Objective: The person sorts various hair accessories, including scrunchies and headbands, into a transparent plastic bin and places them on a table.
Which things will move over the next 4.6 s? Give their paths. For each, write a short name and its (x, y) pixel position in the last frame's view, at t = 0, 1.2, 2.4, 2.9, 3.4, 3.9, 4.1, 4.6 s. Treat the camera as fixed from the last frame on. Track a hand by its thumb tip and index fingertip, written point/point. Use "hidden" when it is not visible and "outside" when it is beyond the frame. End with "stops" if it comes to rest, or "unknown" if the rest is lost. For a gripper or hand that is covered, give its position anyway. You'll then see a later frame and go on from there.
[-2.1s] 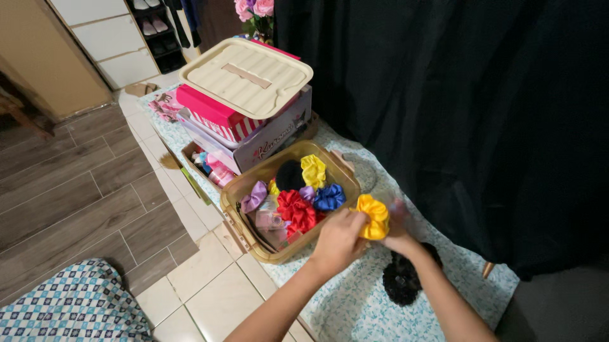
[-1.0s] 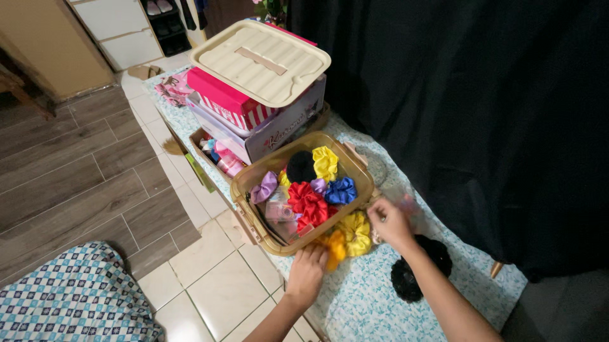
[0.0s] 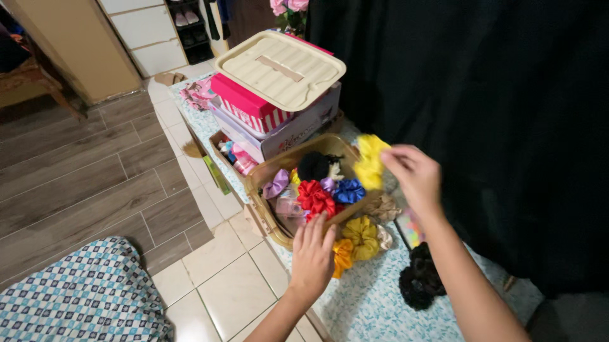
yellow satin scrunchie: (370, 161) (359, 246) stops
red satin scrunchie: (314, 197) (318, 208) (405, 271) stops
black fuzzy scrunchie: (312, 165) (312, 165) (314, 166) (349, 165) (424, 248) (425, 249) stops
purple satin scrunchie: (327, 184) (327, 184) (327, 184) (327, 184) (327, 184) (323, 199) (321, 195) (286, 196)
left hand: (329, 248)/(333, 224) (316, 244)/(312, 226) (313, 236)/(305, 227) stops
right hand: (386, 160)/(387, 154) (319, 198)/(326, 191) (318, 180)/(312, 176) (350, 159)/(353, 147) (429, 237)/(433, 234) (337, 196)/(321, 182) (326, 184)/(326, 177) (281, 185)/(278, 175)

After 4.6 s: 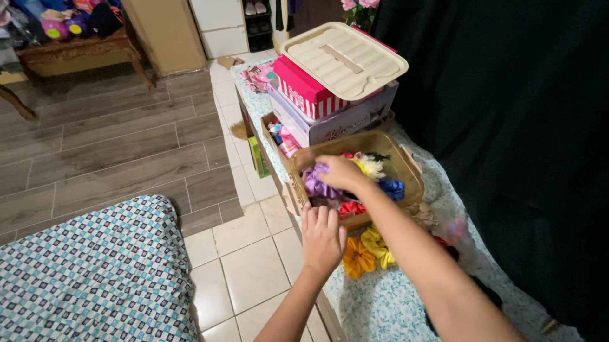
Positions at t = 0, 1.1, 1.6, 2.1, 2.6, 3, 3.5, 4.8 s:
purple satin scrunchie: (322, 182) (412, 249) (417, 257) stops
purple satin scrunchie: (312, 177) (408, 278) (412, 287) stops
small clear accessory packet: (324, 202) (324, 202) (324, 202) (334, 182) (471, 230) hidden hidden hidden
yellow flower hair accessory: (363, 167) (363, 167) (363, 167) (363, 167) (363, 167) (363, 167) (344, 175) (354, 73)
left hand: (342, 225)/(335, 216) (344, 227)/(340, 218) (316, 186)/(307, 169) (311, 192)/(305, 174) (313, 193)/(310, 182) (310, 192)/(309, 181) (311, 188)/(304, 176) (309, 190)/(308, 182)
right hand: (317, 173)/(316, 162) (411, 265)/(424, 262) (380, 188)/(382, 184) (337, 204)/(345, 168) (449, 233)/(482, 233) (454, 220)/(486, 206) (351, 181)/(338, 164) (369, 151)/(375, 148)

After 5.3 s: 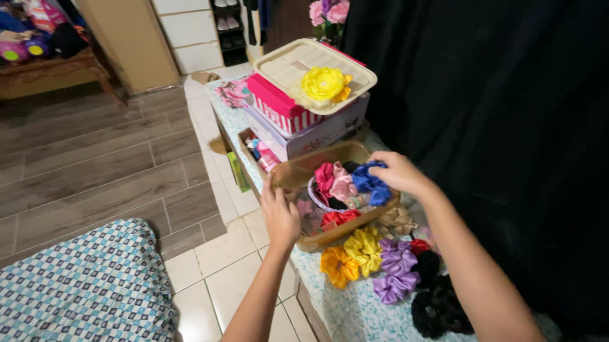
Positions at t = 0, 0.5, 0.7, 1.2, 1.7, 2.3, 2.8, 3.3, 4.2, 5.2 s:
blue satin scrunchie: (372, 182) (406, 239) (426, 234) stops
hot pink satin scrunchie: (324, 177) (324, 177) (324, 177) (324, 171) (409, 203) (414, 193) (401, 187) stops
light pink satin scrunchie: (343, 183) (343, 183) (343, 183) (340, 191) (442, 230) (431, 219) (422, 224) (416, 211) (427, 219) (427, 219)
red satin scrunchie: (340, 219) (340, 219) (340, 219) (340, 219) (340, 219) (340, 219) (340, 219) (340, 219) (412, 163) (418, 178)
right hand: (373, 173)/(371, 165) (398, 231)/(400, 220) (375, 195)/(378, 191) (335, 178)/(335, 171) (421, 211)/(421, 212) (421, 197)/(428, 200) (421, 219)/(422, 209) (411, 217)/(416, 212) (415, 157)/(418, 157) (415, 178)/(421, 176)

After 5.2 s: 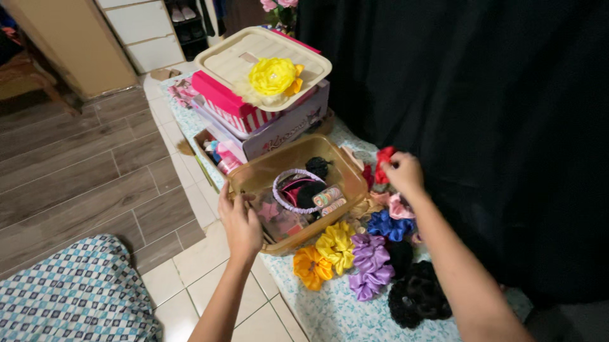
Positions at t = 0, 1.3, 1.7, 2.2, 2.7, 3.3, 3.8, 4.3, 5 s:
red satin scrunchie: (384, 164) (383, 180) hidden hidden hidden hidden hidden hidden hidden
hot pink satin scrunchie: (290, 192) (288, 191) (303, 169) (378, 185) (384, 184) stops
lavender headband: (296, 191) (296, 191) (296, 191) (296, 191) (296, 191) (296, 191) (296, 191) (309, 159) (302, 184)
black hair bun donut: (309, 194) (309, 194) (309, 194) (309, 194) (302, 197) (348, 160) (310, 180) stops
left hand: (250, 211)/(251, 198) (247, 211)/(248, 200) (248, 210)/(249, 202) (250, 209)/(252, 200) (249, 209)/(246, 195) (247, 205)/(244, 193) (323, 195)/(306, 182) (293, 164)/(297, 165) (353, 190)/(352, 185)
right hand: (381, 165)/(388, 162) (298, 192)/(297, 190) (318, 152)/(318, 155) (368, 165)/(377, 153) (307, 198)/(297, 195) (393, 161)/(391, 158) (360, 194)/(358, 185) (357, 198)/(355, 191) (395, 204)/(384, 189)

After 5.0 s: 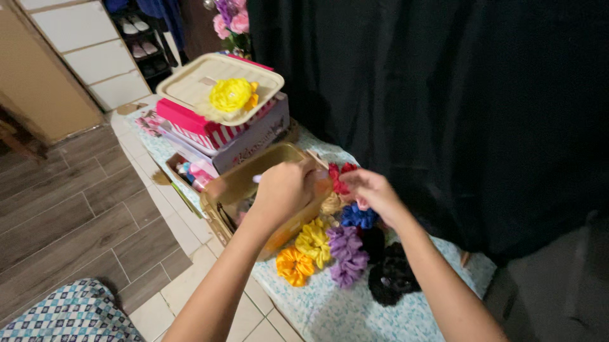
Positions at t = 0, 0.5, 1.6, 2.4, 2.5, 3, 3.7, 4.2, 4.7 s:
lavender headband: (259, 179) (387, 205) hidden hidden hidden hidden (323, 151) stops
black hair bun donut: (278, 184) (278, 184) (278, 184) (291, 139) (304, 133) (351, 145) (422, 221) (385, 226) (377, 234)
left hand: (309, 180)/(308, 177) (361, 195)/(356, 181) (229, 210)/(222, 206) (229, 214)/(222, 207) (231, 213)/(222, 208) (229, 213)/(224, 210) (229, 211)/(223, 208) (223, 212)/(218, 198) (228, 211)/(223, 210)
right hand: (353, 191)/(342, 180) (405, 211)/(396, 210) (288, 166)/(285, 149) (303, 139)/(296, 147) (319, 129)/(307, 138) (372, 136)/(354, 154) (432, 224)/(439, 235) (402, 225)/(398, 229) (388, 220)/(385, 221)

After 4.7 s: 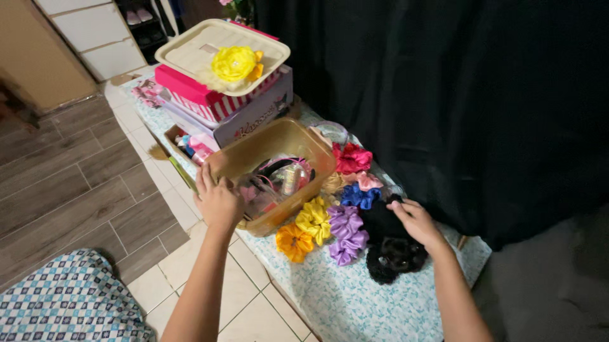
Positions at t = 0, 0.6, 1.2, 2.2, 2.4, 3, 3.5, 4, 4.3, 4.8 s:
amber transparent plastic bin: (271, 177) (271, 178) (271, 177) (269, 177) (267, 178) (279, 185) (285, 192) (285, 192) (284, 189) (281, 187)
black hair bun donut: (384, 218) (392, 194) (370, 167) (374, 204) (374, 204) (374, 204) (374, 204) (374, 204) hidden hidden
pack of pastel hair ties: (290, 179) (290, 179) (290, 179) (284, 181) (283, 179) (400, 187) (389, 184) stops
pink and black headbands: (283, 170) (283, 170) (283, 170) (283, 170) (283, 170) (283, 170) (290, 185) (297, 190) (298, 174) (287, 177)
left hand: (235, 188)/(230, 186) (234, 189)/(232, 188) (235, 188)/(233, 189) (230, 192)/(216, 178) (225, 199)/(216, 183) (235, 207)/(228, 188) (244, 214)/(234, 188) (246, 215)/(236, 188) (243, 210)/(234, 184) (240, 208)/(230, 184)
right hand: (396, 205)/(393, 205) (388, 208)/(397, 201) (390, 175)/(376, 163) (297, 176)/(280, 169) (294, 180)/(287, 172) (404, 186)/(411, 184) (299, 179)/(293, 157) (302, 175)/(299, 165) (300, 157)/(294, 145) (291, 183)/(285, 156)

